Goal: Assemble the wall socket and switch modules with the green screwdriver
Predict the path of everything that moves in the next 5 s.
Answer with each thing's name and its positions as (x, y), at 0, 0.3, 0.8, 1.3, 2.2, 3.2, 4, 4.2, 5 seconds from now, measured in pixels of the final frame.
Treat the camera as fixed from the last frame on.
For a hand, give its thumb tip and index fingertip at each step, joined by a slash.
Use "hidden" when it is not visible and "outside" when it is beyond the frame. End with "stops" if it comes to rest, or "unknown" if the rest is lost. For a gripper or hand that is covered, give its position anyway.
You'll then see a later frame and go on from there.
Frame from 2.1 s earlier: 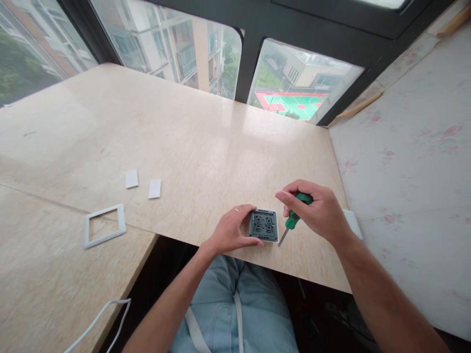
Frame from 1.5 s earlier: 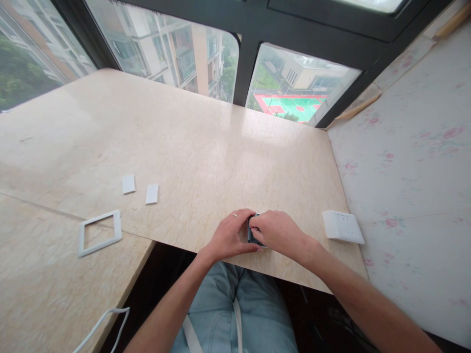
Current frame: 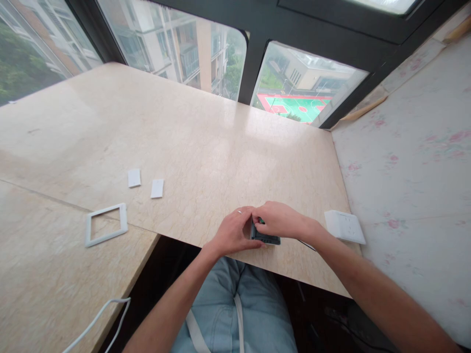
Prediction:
green screwdriver: (303, 242) (288, 233) hidden hidden (291, 230) (290, 236) (270, 225) stops

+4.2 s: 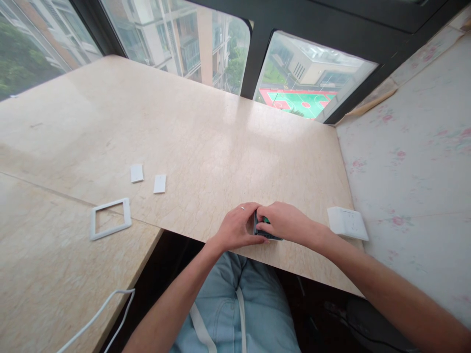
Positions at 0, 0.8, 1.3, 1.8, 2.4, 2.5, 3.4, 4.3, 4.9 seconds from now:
green screwdriver: (269, 222) (270, 223) (270, 223) (270, 221) (269, 218) (269, 217) (269, 208) (308, 200) (295, 198)
right hand: (260, 226)/(263, 225) (263, 221)/(264, 221) (263, 220)/(265, 226) (266, 222)/(265, 225) (264, 217)/(262, 224) (264, 217)/(262, 224) (263, 220)/(264, 220) (307, 201)/(317, 189) (291, 201)/(299, 191)

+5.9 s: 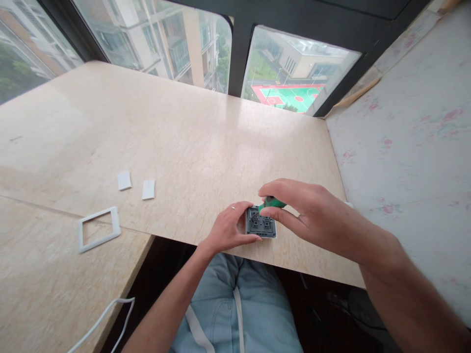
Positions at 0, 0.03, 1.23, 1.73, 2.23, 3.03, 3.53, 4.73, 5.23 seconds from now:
green screwdriver: (270, 204) (272, 204) (270, 211) (278, 201) (280, 208) (280, 202) (281, 202) (273, 208) (277, 198)
right hand: (267, 207)/(263, 206) (264, 207)/(267, 205) (271, 222)/(253, 216) (255, 206)/(260, 199) (273, 220)/(278, 210) (275, 207)/(272, 198) (264, 209)/(266, 202) (273, 222)/(267, 209) (268, 201)/(266, 189)

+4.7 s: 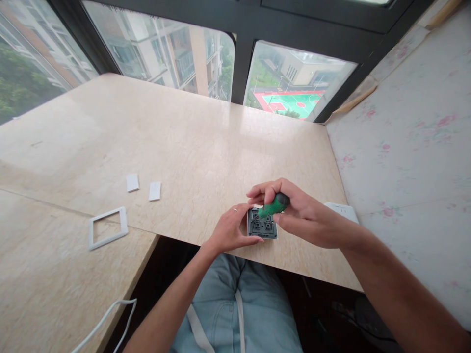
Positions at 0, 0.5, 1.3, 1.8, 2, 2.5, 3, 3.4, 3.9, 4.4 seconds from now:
green screwdriver: (272, 207) (276, 198) (280, 206) (293, 227) (291, 229) stops
right hand: (273, 220)/(266, 208) (268, 201)/(266, 189) (271, 205)/(272, 202) (276, 228)/(273, 209) (274, 231)/(269, 210) (274, 231)/(270, 210) (274, 231)/(274, 210) (274, 231)/(272, 211) (272, 238)/(270, 210) (274, 241)/(270, 209)

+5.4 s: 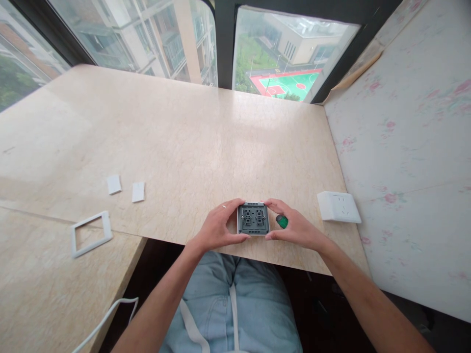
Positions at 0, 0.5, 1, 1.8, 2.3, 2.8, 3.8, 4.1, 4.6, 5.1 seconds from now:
green screwdriver: (283, 223) (283, 223) (284, 222) (281, 228) (281, 228) (312, 244) (250, 182) (264, 189) (267, 192) (268, 193)
left hand: (249, 237)/(246, 202) (249, 237)/(246, 202) (248, 237)/(246, 202) (243, 236)/(235, 198) (246, 242)/(240, 210) (296, 259)/(284, 224) (270, 189)/(256, 173) (280, 199)/(271, 183) (281, 204)/(274, 185) (283, 205)/(275, 184)
right hand: (264, 238)/(262, 203) (265, 237)/(262, 203) (265, 237)/(263, 204) (262, 239)/(263, 201) (261, 238)/(260, 206) (307, 206)/(290, 199) (255, 240)/(265, 202) stops

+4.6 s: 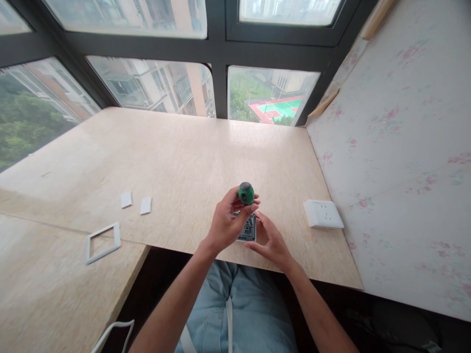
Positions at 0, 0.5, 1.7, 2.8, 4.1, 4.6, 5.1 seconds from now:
green screwdriver: (247, 197) (246, 197) (254, 208) (267, 204) (251, 210) (251, 209) (249, 213)
left hand: (257, 205)/(252, 192) (257, 205)/(252, 191) (258, 218)/(261, 192) (287, 203)/(276, 205) (274, 210)/(275, 207) (266, 201)/(261, 210) (258, 215)/(274, 206)

